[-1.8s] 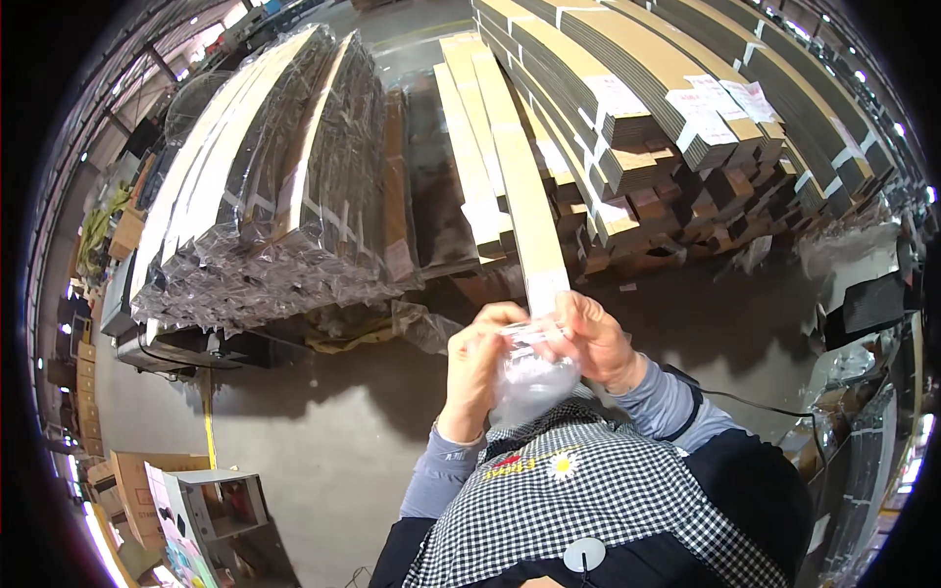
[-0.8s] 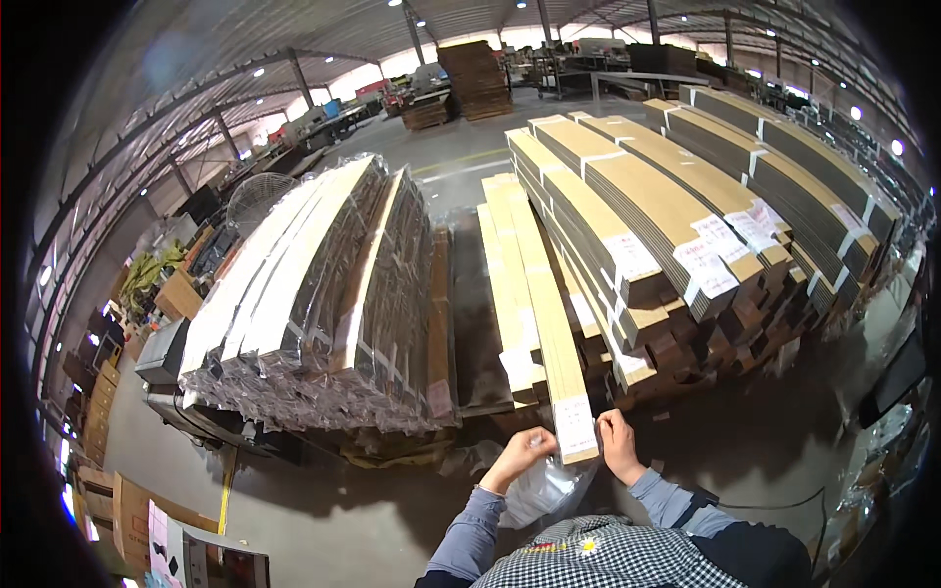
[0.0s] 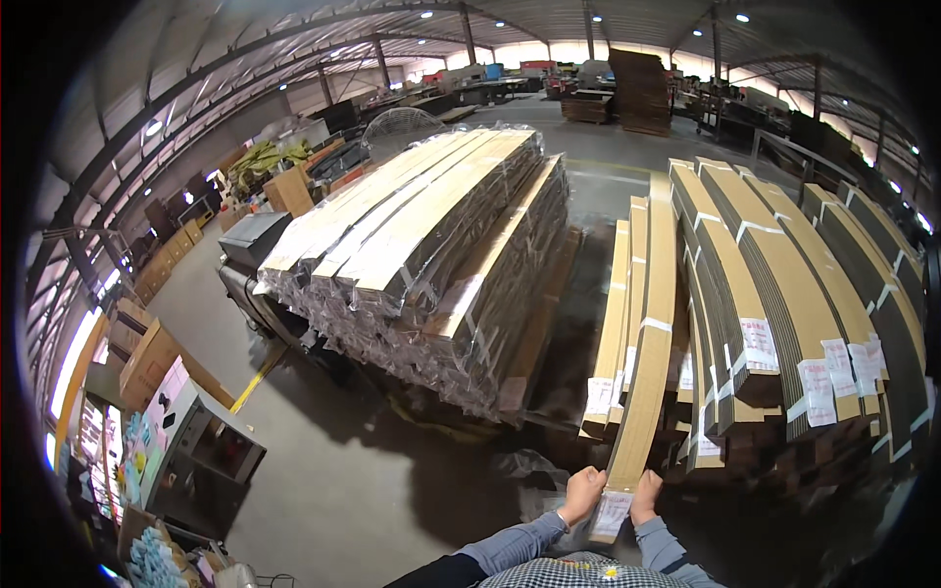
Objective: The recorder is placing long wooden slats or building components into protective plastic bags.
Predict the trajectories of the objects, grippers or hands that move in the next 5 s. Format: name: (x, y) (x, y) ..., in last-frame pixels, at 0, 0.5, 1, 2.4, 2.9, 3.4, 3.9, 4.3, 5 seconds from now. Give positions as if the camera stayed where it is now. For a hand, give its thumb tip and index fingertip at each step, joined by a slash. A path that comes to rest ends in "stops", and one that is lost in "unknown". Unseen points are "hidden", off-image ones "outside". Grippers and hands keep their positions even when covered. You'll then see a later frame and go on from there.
bundle of long wood-grain slats: (657, 323) (633, 455) (547, 486) (508, 336) (536, 326) stops
bundle of long wood-grain slats: (638, 287) (638, 287) (638, 287) (638, 287) (636, 305) (622, 400) (622, 400) (622, 400) (639, 378)
bunch of clear plastic bags: (547, 492) (558, 520) (524, 516) hidden (477, 465) (485, 512) (543, 546) (555, 558) (579, 504)
left hand: (605, 472)/(597, 481) (576, 492)/(580, 458) (540, 494)/(528, 493) (482, 446)/(492, 430) (459, 431)/(462, 415) (471, 463)/(473, 444) (543, 510)/(549, 523) (553, 529)/(540, 536) (595, 456)/(592, 457)
right hand: (645, 470)/(639, 478) (628, 471)/(622, 471) (578, 480)/(594, 461) (511, 354)/(525, 340) (629, 384)/(638, 365) (497, 511)/(515, 502) (590, 531)/(584, 543) (616, 540)/(616, 554) (643, 459)/(643, 461)

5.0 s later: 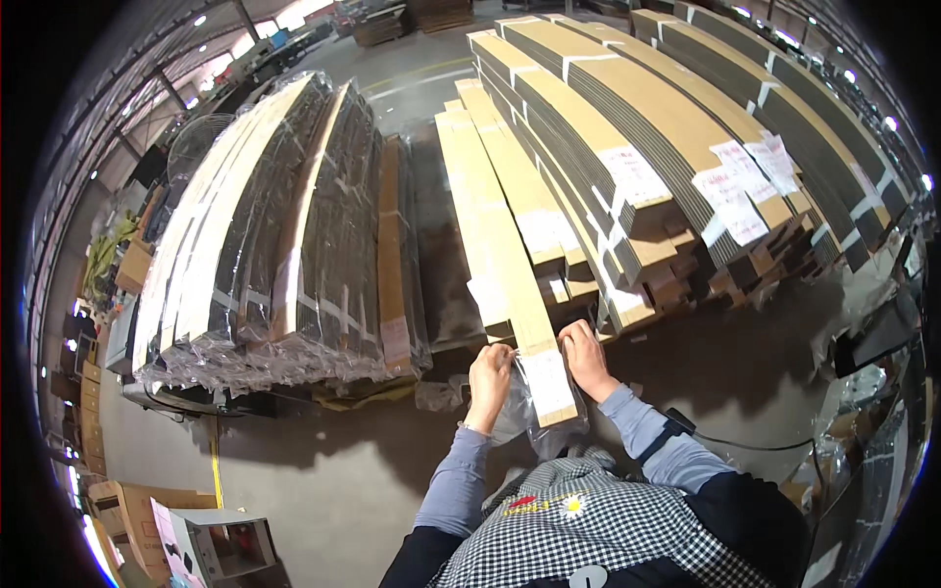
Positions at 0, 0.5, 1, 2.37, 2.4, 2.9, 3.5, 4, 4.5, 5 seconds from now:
bundle of long wood-grain slats: (507, 265) (500, 213) (563, 396) (400, 278) (400, 271) (379, 264) (385, 249) stops
bundle of long wood-grain slats: hidden hidden (490, 217) (490, 217) (490, 217) (490, 217) (491, 219) (506, 272) stops
bunch of clear plastic bags: (526, 412) (482, 414) (479, 433) (417, 461) (416, 456) (393, 425) (411, 440) (436, 491) (491, 497) (524, 455)
left hand: (513, 357)/(511, 360) (526, 380)/(519, 378) (509, 424)/(491, 390) (435, 458)/(445, 453) (440, 463)/(448, 458) (411, 402)/(414, 385) (384, 427)/(385, 413) (395, 462)/(386, 445) (472, 461)/(479, 465) (515, 448)/(516, 442)
right hand: (564, 338)/(565, 339) (568, 360)/(568, 364) (557, 388)/(549, 384) (434, 307)/(444, 290) (429, 285)/(441, 271) (404, 230)/(398, 240) (513, 308)/(514, 279) (459, 474)/(463, 456) (520, 464)/(523, 473) (566, 440)/(571, 437)

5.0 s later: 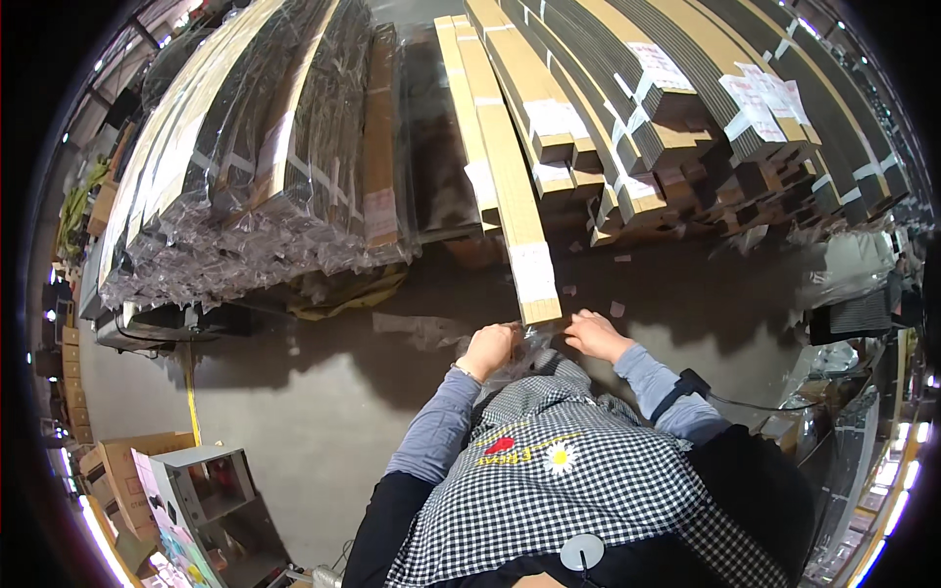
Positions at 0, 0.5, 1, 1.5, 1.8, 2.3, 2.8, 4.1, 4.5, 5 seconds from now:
bundle of long wood-grain slats: (507, 169) (507, 169) (506, 151) (486, 121) (496, 265) (487, 288) (418, 294) (373, 134) stops
bundle of long wood-grain slats: (468, 125) (468, 125) (468, 125) (468, 125) (468, 125) (468, 125) (468, 125) (460, 104) (463, 127) (455, 210)
bunch of clear plastic bags: (522, 353) (518, 320) (483, 293) (495, 329) (506, 330) (472, 365) (368, 451) (408, 306) (408, 342) (449, 372)
left hand: (512, 345)/(514, 339) (522, 283)/(519, 279) (513, 255)/(517, 270) (505, 291)/(496, 266) (481, 297)/(471, 277) (472, 315)/(465, 310) (306, 407)/(295, 365) (382, 298)/(381, 277) (370, 328)/(360, 306) (423, 356)/(404, 331)
right hand: (566, 339)/(570, 337) (566, 267)/(566, 266) (555, 238)/(556, 255) (545, 274)/(544, 268) (519, 259)/(522, 260) (513, 256)/(515, 249) (490, 374)/(482, 332) (484, 195)/(493, 172) (499, 239)/(494, 206) (469, 347)/(473, 336)

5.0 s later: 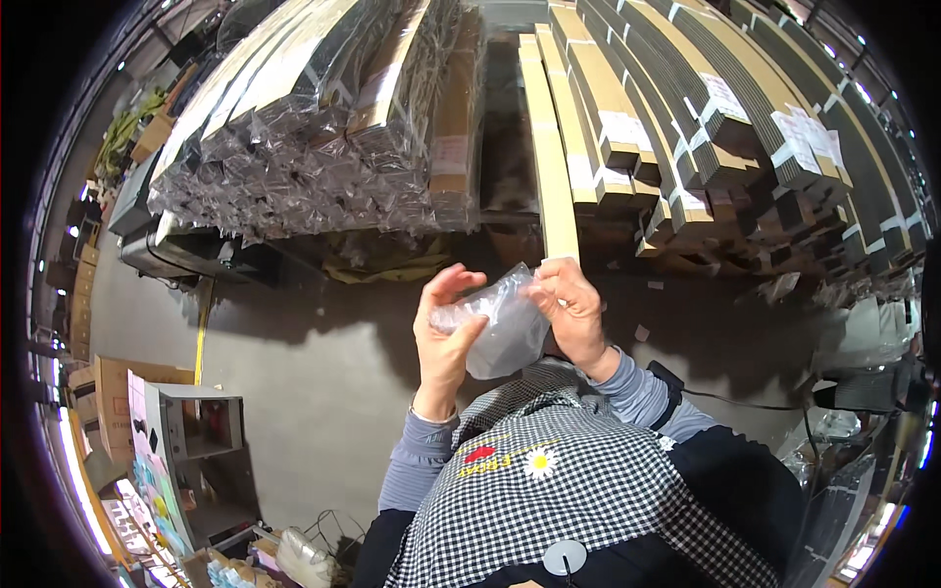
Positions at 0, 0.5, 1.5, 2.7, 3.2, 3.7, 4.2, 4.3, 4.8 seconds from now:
bundle of long wood-grain slats: (548, 154) (548, 154) (551, 151) (522, 78) (493, 319) (496, 206) (500, 75) (516, 76) (456, 90)
bunch of clear plastic bags: (500, 323) (529, 350) (527, 316) hidden (456, 367) (500, 372) (487, 343) (472, 356) (466, 259)
left hand: (479, 303)/(464, 276) (487, 318)/(502, 343) (545, 276)/(544, 275) (516, 293)/(508, 269) (480, 310)/(475, 280) (464, 302)/(482, 329) (473, 293)/(487, 280) (481, 335)/(497, 325) (433, 253)/(448, 218)
right hand: (525, 302)/(530, 293) (581, 305)/(580, 326) (587, 274)/(587, 276) (557, 283)/(552, 275) (525, 270)/(517, 261) (514, 310)/(511, 290) (520, 241)/(527, 214) (534, 165)/(538, 152) (480, 60)/(470, 71)

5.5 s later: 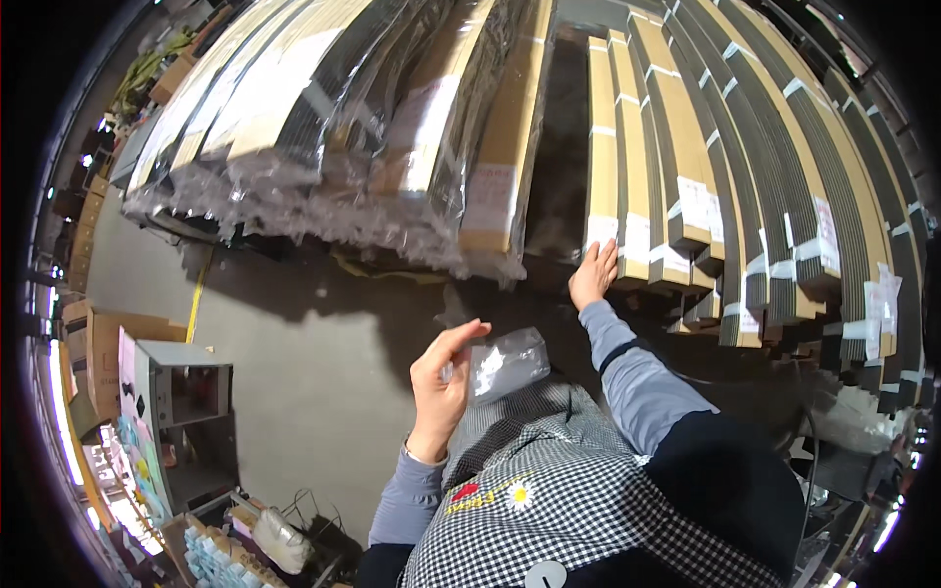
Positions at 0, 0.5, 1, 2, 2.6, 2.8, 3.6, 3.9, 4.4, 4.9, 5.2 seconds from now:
bundle of long wood-grain slats: (603, 154) (600, 228) (595, 230) (595, 230) (596, 206) (601, 196) (586, 180) (598, 137) (532, 392) (551, 420) (568, 409)
bunch of clear plastic bags: (504, 365) (492, 444) (536, 463) (554, 393) (552, 362) (558, 346) (554, 373) (535, 392) (475, 441) (504, 517) outside
left hand: (467, 352)/(477, 324) (452, 423)/(445, 391) (520, 428)/(522, 428) (551, 379)/(554, 373) (560, 316)/(557, 313) (567, 304)/(562, 304) (556, 314)/(563, 302) (532, 357)/(532, 334) (500, 388)/(506, 361) (512, 474)/(510, 461) (354, 572)/(376, 542)
right hand: (585, 270)/(599, 243) (571, 332)/(583, 315) (584, 442)/(582, 449) (596, 372)/(596, 373) (597, 329)/(597, 325) (608, 310)/(607, 308) (600, 298)/(587, 298) (579, 350)/(576, 338) (563, 355)/(562, 349) (538, 402)/(532, 385) (517, 390)/(517, 371)

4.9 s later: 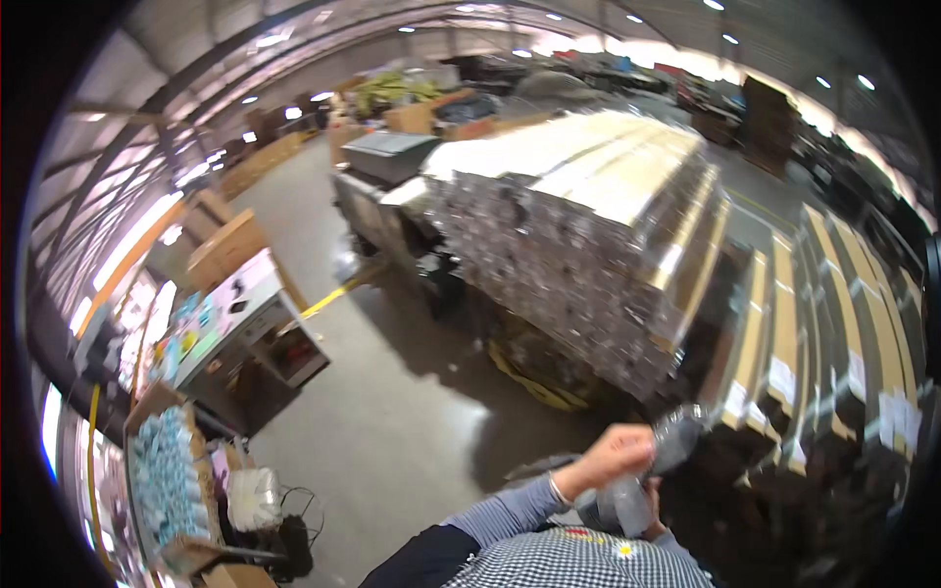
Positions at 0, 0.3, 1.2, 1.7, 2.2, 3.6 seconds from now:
bundle of long wood-grain slats: (669, 438) (693, 407) (691, 264) (694, 259) (694, 259) hidden
bundle of long wood-grain slats: (845, 301) (845, 301) (845, 301) (845, 301) (842, 323) (855, 380)
bunch of clear plastic bags: (615, 500) (652, 435) (631, 431) (656, 452) (686, 480) (763, 522)
left hand: (647, 446)/(639, 451) (636, 353)/(648, 348) (635, 398)/(636, 389) (657, 411)/(668, 407) (690, 411)/(697, 392) (808, 492)/(811, 487)
right hand: (628, 480)/(628, 469) (608, 478)/(612, 465) (711, 245)/(700, 254) (797, 328)/(815, 314) (836, 401)/(847, 381) (830, 500)/(829, 501)

